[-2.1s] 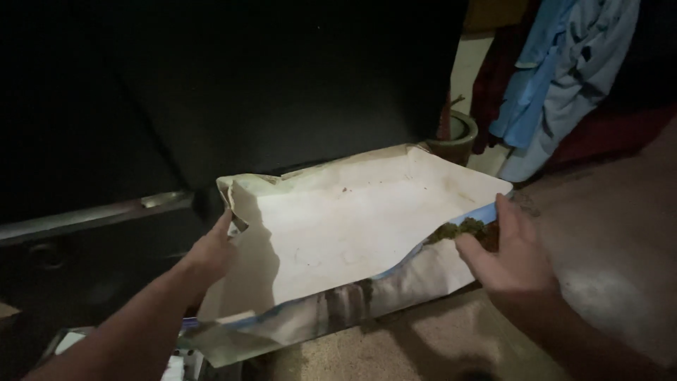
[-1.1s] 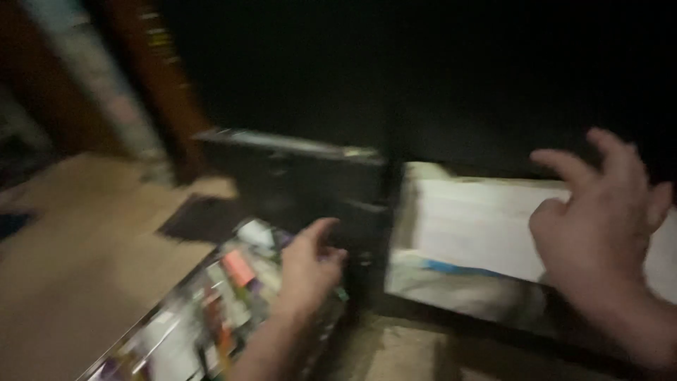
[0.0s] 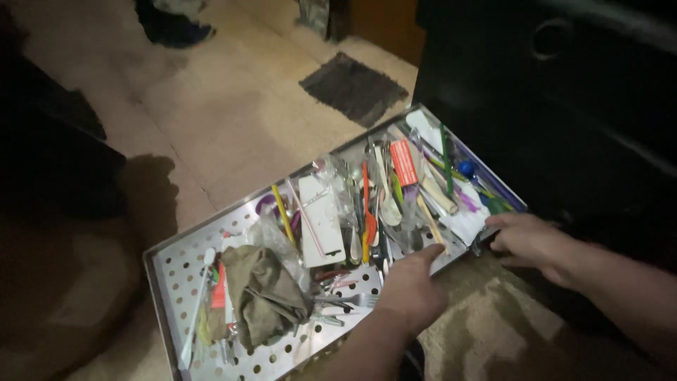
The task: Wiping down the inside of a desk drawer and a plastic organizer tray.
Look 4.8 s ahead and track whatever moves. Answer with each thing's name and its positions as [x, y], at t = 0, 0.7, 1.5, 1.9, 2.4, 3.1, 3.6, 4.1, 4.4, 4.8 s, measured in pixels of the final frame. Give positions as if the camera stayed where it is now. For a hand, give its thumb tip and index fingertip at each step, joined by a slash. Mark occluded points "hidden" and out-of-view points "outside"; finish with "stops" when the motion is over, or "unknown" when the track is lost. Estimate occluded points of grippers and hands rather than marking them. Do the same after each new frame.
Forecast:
white paper tissue: [463, 217] [469, 232] [482, 198] [485, 202] [501, 171] [523, 121] [477, 136] outside hidden hidden
left hand: [432, 286]/[438, 246] [454, 259]/[447, 228] [455, 245]/[453, 224] [465, 245]/[461, 224] [472, 216]/[465, 203] [461, 193]/[469, 186] [426, 108]/[428, 103] outside unknown
right hand: [496, 244]/[488, 223] [491, 235]/[478, 229] [500, 176]/[493, 181] [499, 208]/[490, 210] [515, 150]/[497, 151] [565, 85]/[541, 88] [612, 131]/[561, 143] outside unknown

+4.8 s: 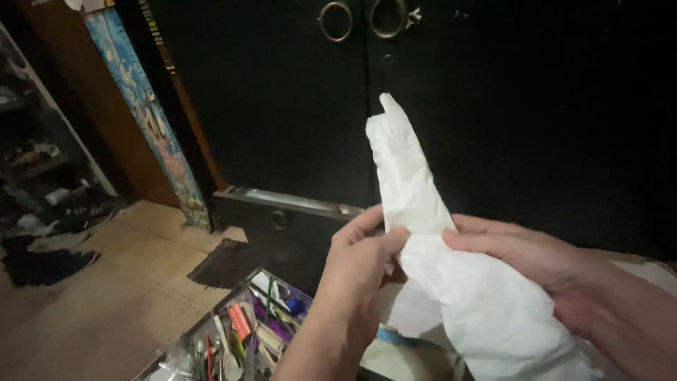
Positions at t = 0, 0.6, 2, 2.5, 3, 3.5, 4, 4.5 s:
folded paper drawer liner tray, white inside with printed outside: [603, 307] [603, 307] [603, 307] [603, 307] [603, 307] [603, 307] [603, 307] [496, 354]
white paper tissue: [444, 259] [351, 246] [232, 258] [269, 257] [313, 324] [328, 327] [498, 286] outside
left hand: [406, 226]/[404, 211] [317, 193]/[323, 169] [215, 258]/[214, 282] [203, 276]/[213, 287] [251, 287]/[214, 262] [264, 256]/[238, 231] [391, 307]/[361, 298] [322, 333]/[337, 333]
right hand: [442, 230]/[426, 233] [357, 200]/[353, 199] [237, 265]/[239, 270] [325, 225]/[321, 241] [309, 250]/[336, 212] [301, 289]/[304, 272] [495, 288]/[509, 266] outside

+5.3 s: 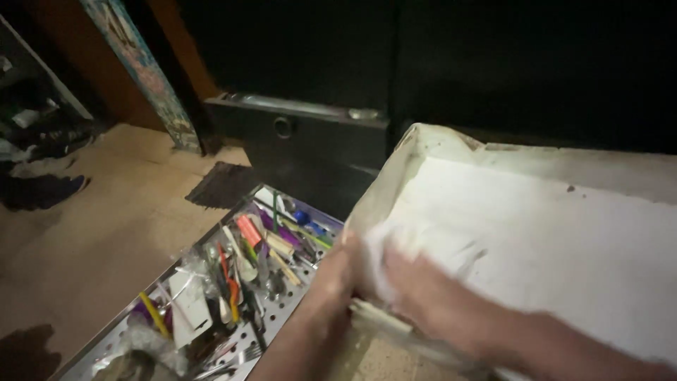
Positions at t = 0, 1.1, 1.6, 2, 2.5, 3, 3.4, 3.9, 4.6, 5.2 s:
folded paper drawer liner tray, white inside with printed outside: [540, 254] [508, 213] [529, 255] [510, 267] [452, 275] [515, 291] [573, 330] [554, 241] [468, 242] [385, 265]
white paper tissue: [389, 254] [385, 262] [537, 200] [455, 253] [391, 219] [427, 275] [558, 316] [429, 229] [389, 288] [367, 188]
left hand: [353, 228]/[373, 226] [316, 208]/[336, 195] [322, 251]/[326, 236] [351, 235]/[346, 241] [323, 251]/[333, 249] [388, 227]/[346, 177] [425, 250]/[442, 200] [376, 206]/[393, 207] [340, 256]/[358, 245] [331, 266]/[341, 261]
right hand: [401, 304]/[391, 262] [383, 301]/[371, 310] [546, 192]/[539, 199] [430, 293]/[417, 280] [367, 242]/[366, 234] [424, 308]/[402, 301] [585, 296]/[585, 311] [456, 213]/[434, 174] [397, 322]/[370, 309] [373, 226]/[361, 204]

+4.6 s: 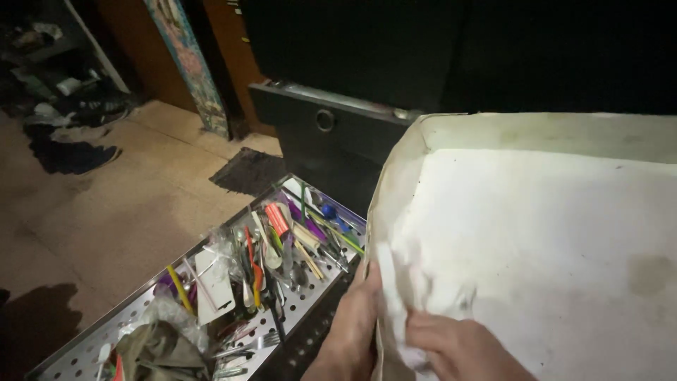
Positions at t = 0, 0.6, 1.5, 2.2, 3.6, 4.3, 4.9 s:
folded paper drawer liner tray, white inside with printed outside: [540, 270] [485, 276] [514, 252] [518, 130] [574, 227] hidden outside
white paper tissue: [421, 302] [406, 198] [438, 286] [672, 15] [510, 84] [598, 163] hidden
left hand: [373, 263]/[390, 254] [371, 273]/[372, 268] [361, 200]/[386, 216] outside outside unknown
right hand: [426, 338]/[399, 321] [408, 236]/[398, 213] [433, 332]/[420, 327] [623, 39]/[638, 48] [470, 162]/[443, 105] outside/[625, 102] unknown

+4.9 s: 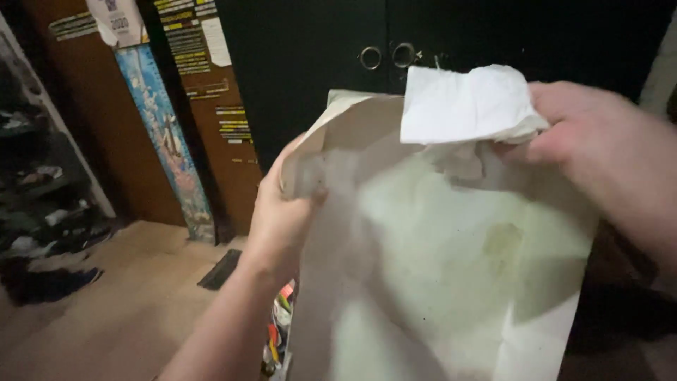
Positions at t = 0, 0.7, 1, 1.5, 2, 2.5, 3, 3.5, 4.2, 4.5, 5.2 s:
folded paper drawer liner tray, white inside with printed outside: [439, 265] [381, 256] [410, 245] [532, 160] [449, 139] [413, 187] [461, 219] [475, 106] [445, 144] [446, 154] [421, 262]
white paper tissue: [471, 108] [389, 174] [391, 167] [449, 60] [426, 97] [461, 118] [414, 198] [374, 113] [448, 1] [390, 154] [454, 277]
left hand: [327, 194]/[317, 136] [294, 234]/[228, 168] [370, 187]/[365, 77] [393, 79]/[415, 57] [326, 66]/[361, 75] [278, 96]/[311, 120] [368, 175]/[371, 90] [333, 122]/[350, 82] [302, 137]/[323, 123] [310, 161]/[338, 129] [328, 268]/[334, 254]
right hand: [508, 155]/[485, 141] [411, 119]/[396, 129] [373, 110]/[373, 126] [425, 123]/[420, 87] [436, 130]/[421, 123] [500, 69]/[483, 62] [415, 139]/[416, 145] [342, 153]/[348, 130] [418, 62]/[432, 43] [379, 194]/[373, 181] [456, 286]/[450, 256]

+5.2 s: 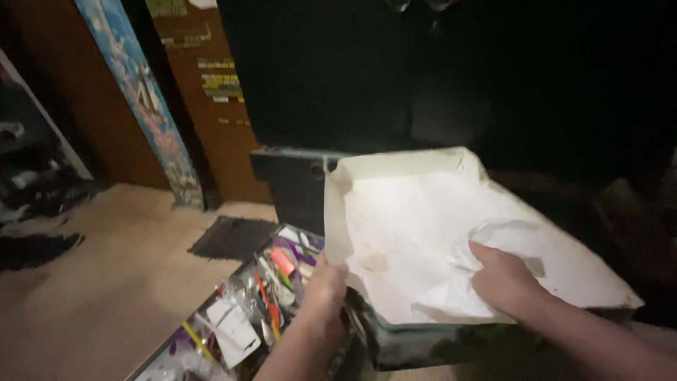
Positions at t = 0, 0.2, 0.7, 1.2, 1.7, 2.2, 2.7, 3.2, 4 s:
folded paper drawer liner tray, white inside with printed outside: [455, 254] [467, 257] [454, 247] [429, 231] [435, 227] [453, 245] [454, 233] [384, 255] outside
white paper tissue: [481, 265] [443, 279] [449, 230] [391, 217] [417, 217] [437, 211] [401, 244] [365, 229] [218, 343]
left hand: [346, 259]/[350, 241] [369, 289]/[364, 258] [327, 271]/[323, 261] [321, 276]/[314, 273] [379, 243]/[366, 244] [354, 228]/[374, 248] [357, 216]/[351, 225] [265, 254]/[301, 255] outside
right hand: [483, 275]/[476, 241] [427, 299]/[415, 279] [442, 239]/[447, 248] [392, 225]/[381, 220] [406, 230]/[391, 222] [419, 224]/[415, 215] [394, 263]/[379, 263] [362, 194]/[337, 200] [222, 298]/[213, 307]

